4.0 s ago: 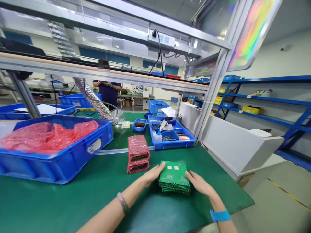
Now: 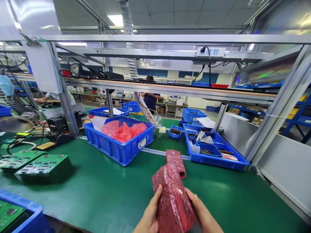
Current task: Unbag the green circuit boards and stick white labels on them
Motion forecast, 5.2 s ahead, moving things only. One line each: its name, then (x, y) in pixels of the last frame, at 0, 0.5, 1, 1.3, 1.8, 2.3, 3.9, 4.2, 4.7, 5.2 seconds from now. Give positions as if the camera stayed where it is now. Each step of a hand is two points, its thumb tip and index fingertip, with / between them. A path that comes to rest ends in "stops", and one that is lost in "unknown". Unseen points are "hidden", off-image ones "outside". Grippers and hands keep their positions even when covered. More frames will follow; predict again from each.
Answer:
pink bubble wrap bag: (172, 197) (153, 227) outside outside (142, 204) (145, 206) hidden (140, 194) (129, 188) (131, 188)
green circuit board: hidden hidden (164, 196) (166, 209) (156, 175) (145, 193) hidden (159, 177) (191, 204) (180, 203)
left hand: (165, 184)/(175, 189) (150, 206)/(153, 206) (145, 216)/(145, 215) (146, 220)/(143, 214) (145, 192)/(139, 190) (131, 191)/(140, 193) unknown
right hand: (191, 189)/(179, 183) (170, 194)/(171, 199) outside (165, 213)/(186, 227) (154, 205)/(163, 219) (177, 177)/(180, 190) unknown

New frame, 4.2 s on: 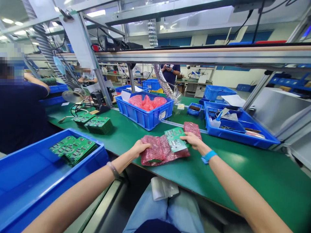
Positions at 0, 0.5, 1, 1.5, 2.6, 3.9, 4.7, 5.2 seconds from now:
pink bubble wrap bag: (160, 150) (152, 147) (155, 147) (154, 149) (153, 144) (138, 98) (141, 109) (141, 109)
green circuit board: hidden hidden hidden hidden (137, 140) hidden (196, 152) (197, 152)
green circuit board: (176, 139) (203, 162) (193, 156) (193, 156) (193, 156) (193, 156) hidden hidden
left hand: (152, 142)/(151, 143) (142, 138)/(141, 138) (150, 153)/(150, 146) (147, 145)/(147, 149) (130, 132)/(131, 135) (166, 88)/(157, 93) (194, 148)/(189, 146) (178, 155)/(178, 152)
right hand: (177, 136)/(178, 137) (201, 166)/(205, 165) (185, 165)/(181, 168) (158, 149)/(155, 152) (135, 140)/(137, 139) unknown

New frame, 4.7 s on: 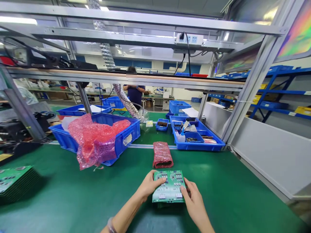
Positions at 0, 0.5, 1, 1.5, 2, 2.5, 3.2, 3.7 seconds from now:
green circuit board: (169, 184) (169, 184) (166, 184) (167, 186) (169, 210) stops
white label sheet: hidden hidden hidden hidden outside outside (177, 203) (161, 110)
white backing paper strip: hidden hidden hidden hidden hidden hidden outside (204, 152)
left hand: (166, 176)/(162, 174) (149, 197)/(148, 191) unknown
right hand: (182, 184)/(181, 177) (170, 204)/(166, 189) (174, 173)/(172, 174) (167, 175)/(164, 174) outside outside (185, 188)/(176, 178) (175, 94)/(175, 98)

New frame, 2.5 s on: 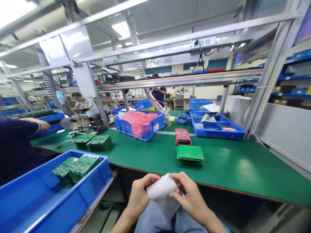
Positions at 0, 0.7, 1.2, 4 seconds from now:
white label sheet: (162, 188) (189, 142) (180, 99) (142, 134)
white backing paper strip: hidden (213, 153) (211, 122) (137, 111)
left hand: (158, 188)/(161, 183) (185, 141)/(193, 136) (179, 99)/(177, 95) (139, 131)/(137, 132)
right hand: (169, 195)/(167, 176) (193, 135)/(189, 132) (190, 86)/(190, 89) (149, 114)/(148, 114)

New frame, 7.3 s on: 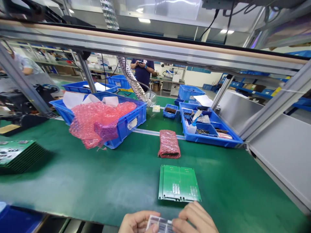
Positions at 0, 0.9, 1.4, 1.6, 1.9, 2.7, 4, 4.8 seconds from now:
green circuit board: (179, 183) (179, 183) (179, 183) (178, 181) (205, 167) (212, 179) (212, 179) hidden
green circuit board: hidden hidden hidden hidden (176, 182) (176, 182) (176, 180) (214, 181)
white label sheet: hidden hidden hidden hidden (175, 232) (175, 232) outside outside

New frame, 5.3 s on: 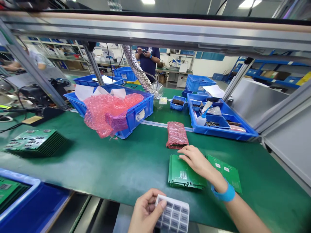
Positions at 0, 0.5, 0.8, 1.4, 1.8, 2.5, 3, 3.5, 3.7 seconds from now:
green circuit board: (186, 172) (187, 170) (187, 170) (187, 170) (187, 170) (187, 170) (187, 170) (195, 164) (220, 167)
white label sheet: (172, 214) (176, 212) (177, 227) (173, 220) (171, 216) (170, 214) (171, 218) (177, 219) (183, 213)
left hand: (167, 199)/(165, 201) (174, 212)/(172, 204) (171, 212)/(173, 215) (169, 209)/(171, 212) (170, 203)/(169, 209) (171, 197)/(169, 205) (172, 200)/(170, 208) (176, 200)/(174, 205) (178, 200)/(179, 199)
right hand: (179, 157)/(177, 156) (181, 211)/(184, 218) (180, 211)/(184, 225) (183, 210)/(179, 205) (186, 210)/(177, 208) (182, 161)/(183, 163) (191, 160)/(188, 158) (195, 179)/(194, 148) (217, 174)/(218, 154)

